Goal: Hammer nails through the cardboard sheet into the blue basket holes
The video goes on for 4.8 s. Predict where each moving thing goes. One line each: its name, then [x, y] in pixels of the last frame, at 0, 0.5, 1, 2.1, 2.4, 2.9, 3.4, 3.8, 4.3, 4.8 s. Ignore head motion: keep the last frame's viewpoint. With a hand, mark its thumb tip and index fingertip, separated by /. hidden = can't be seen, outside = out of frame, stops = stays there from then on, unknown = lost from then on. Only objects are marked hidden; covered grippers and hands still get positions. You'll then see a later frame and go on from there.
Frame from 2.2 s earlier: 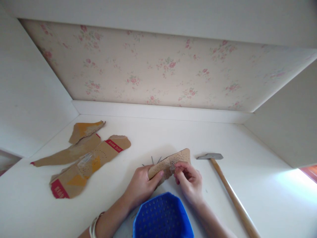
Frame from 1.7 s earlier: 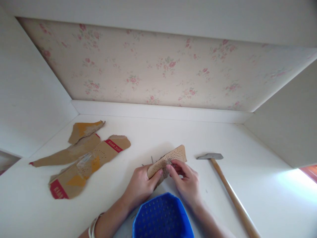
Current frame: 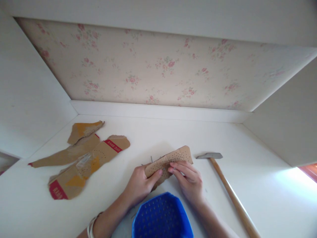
perforated cardboard sheet: [168, 162] [167, 161] [168, 162] [162, 157] [149, 146] [152, 147] [166, 156] [170, 160] stops
steel nail: [170, 167] [169, 163] [169, 167] [178, 159] [171, 157] [164, 160] hidden hidden hidden hidden
left hand: [162, 171]/[164, 168] [161, 170]/[164, 167] [162, 171]/[163, 171] [156, 163]/[157, 158] [144, 154]/[145, 149] [147, 155]/[147, 149] [156, 164]/[159, 157] [160, 169]/[164, 162] stops
right hand: [171, 168]/[168, 166] [171, 167]/[167, 164] [169, 169]/[169, 169] [178, 163]/[177, 160] [172, 164]/[168, 160] [164, 168]/[160, 165] [171, 169]/[166, 169] [167, 178]/[158, 173] [170, 178]/[159, 173] [167, 174]/[160, 175]

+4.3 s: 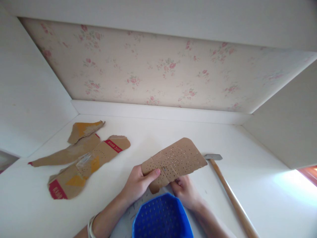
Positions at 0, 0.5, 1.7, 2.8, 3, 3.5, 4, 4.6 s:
perforated cardboard sheet: [173, 163] [171, 161] [159, 154] [159, 229] [159, 221] [190, 207] [186, 213] [181, 212]
steel nail: hidden hidden [173, 161] [175, 169] stops
left hand: [161, 170]/[164, 161] [160, 168]/[162, 162] [154, 160]/[154, 158] [136, 226]/outside outside/[128, 233] [168, 214]/[158, 212] [160, 208]/[147, 236] [142, 196]/[121, 216]
right hand: [169, 178]/[158, 173] [167, 175]/[160, 176] [178, 171]/[173, 168] [201, 212]/[186, 198] [205, 220]/[188, 209] [243, 215]/[222, 213] [242, 214]/outside [264, 218]/outside

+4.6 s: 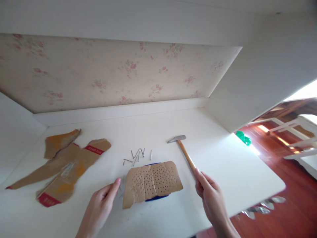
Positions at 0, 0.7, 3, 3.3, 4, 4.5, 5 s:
perforated cardboard sheet: [152, 182] [149, 185] [139, 185] [138, 184] [135, 180] [132, 185] [136, 183]
steel nail: [151, 155] [151, 155] [168, 152] [167, 168] [162, 171] [161, 171] [159, 168]
left hand: [121, 181]/[108, 199] [126, 183]/[122, 200] [141, 200]/[133, 223] [155, 193]/[152, 205] [155, 184]/[157, 189] [160, 172]/[165, 165] [158, 169]/[160, 169]
right hand: [196, 170]/[199, 186] [175, 176]/[178, 191] [170, 153]/[166, 153] [167, 170]/[163, 171] [163, 173]/[158, 173] [163, 174]/[156, 171] [182, 162]/[179, 159]

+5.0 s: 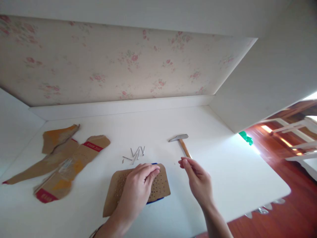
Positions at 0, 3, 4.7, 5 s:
left hand: [158, 171]/[161, 170] [157, 174]/[162, 180] stops

